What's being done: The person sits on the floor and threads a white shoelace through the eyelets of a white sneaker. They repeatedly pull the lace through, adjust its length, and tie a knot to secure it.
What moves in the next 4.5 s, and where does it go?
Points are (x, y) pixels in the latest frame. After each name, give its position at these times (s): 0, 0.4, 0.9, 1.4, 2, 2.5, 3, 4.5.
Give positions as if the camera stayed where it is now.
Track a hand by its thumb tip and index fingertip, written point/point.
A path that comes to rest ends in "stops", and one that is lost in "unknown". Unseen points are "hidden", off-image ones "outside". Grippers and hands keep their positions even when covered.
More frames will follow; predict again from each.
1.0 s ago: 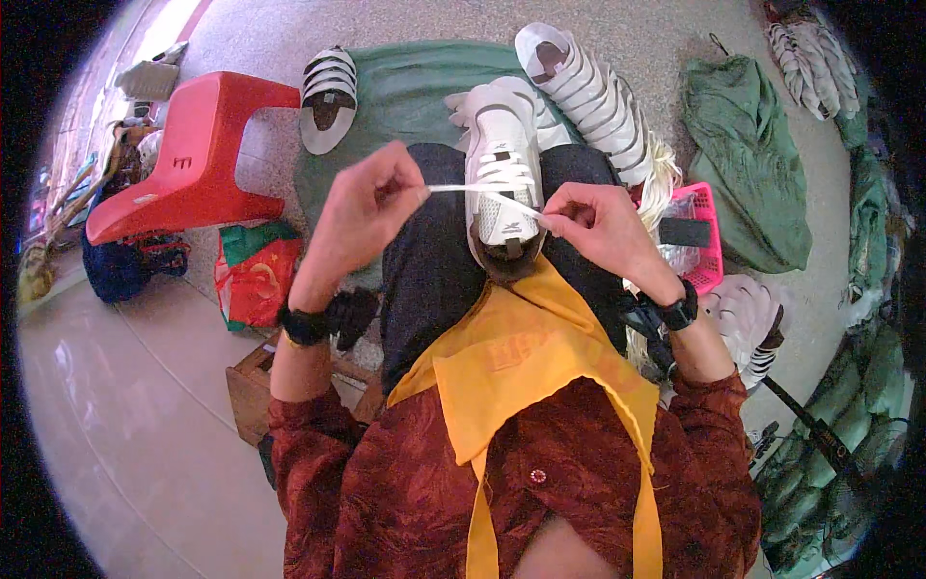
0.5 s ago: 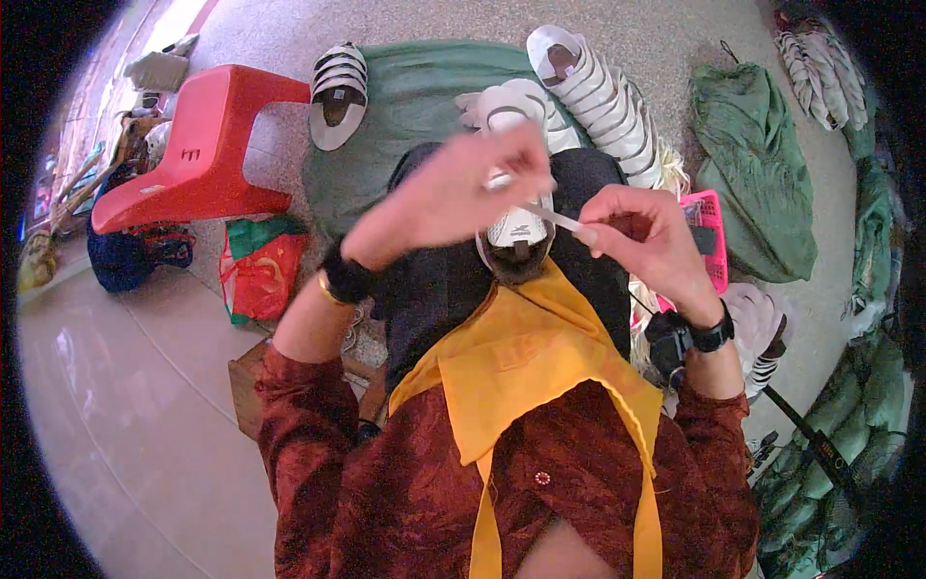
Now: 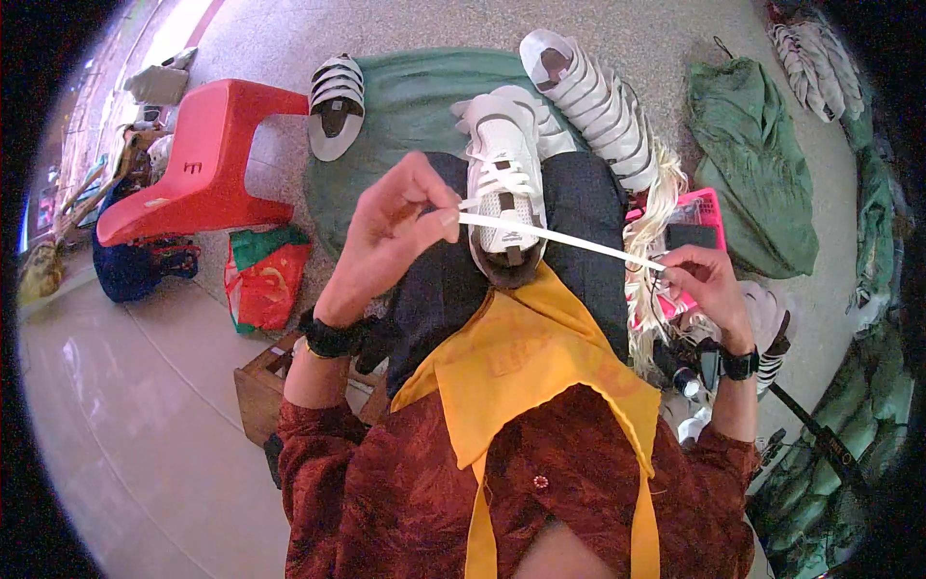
white shoelace: (518, 227) (485, 236) (423, 190) (424, 192) (423, 189) (420, 187) (431, 179) (433, 171)
left hand: (458, 215)/(444, 211) (429, 199)/(418, 203) (495, 229)/(495, 211) (509, 239)/(503, 227) (482, 217)/(474, 217) (483, 208)/(477, 208) (496, 206)/(490, 208) (500, 193)/(495, 191)
right hand: (665, 270)/(661, 266) (647, 275)/(644, 272) (524, 238)/(530, 225) (522, 244)/(528, 225) (529, 264)/(522, 248) (525, 262)/(513, 248) (529, 255)/(521, 249) (536, 191)/(534, 180)

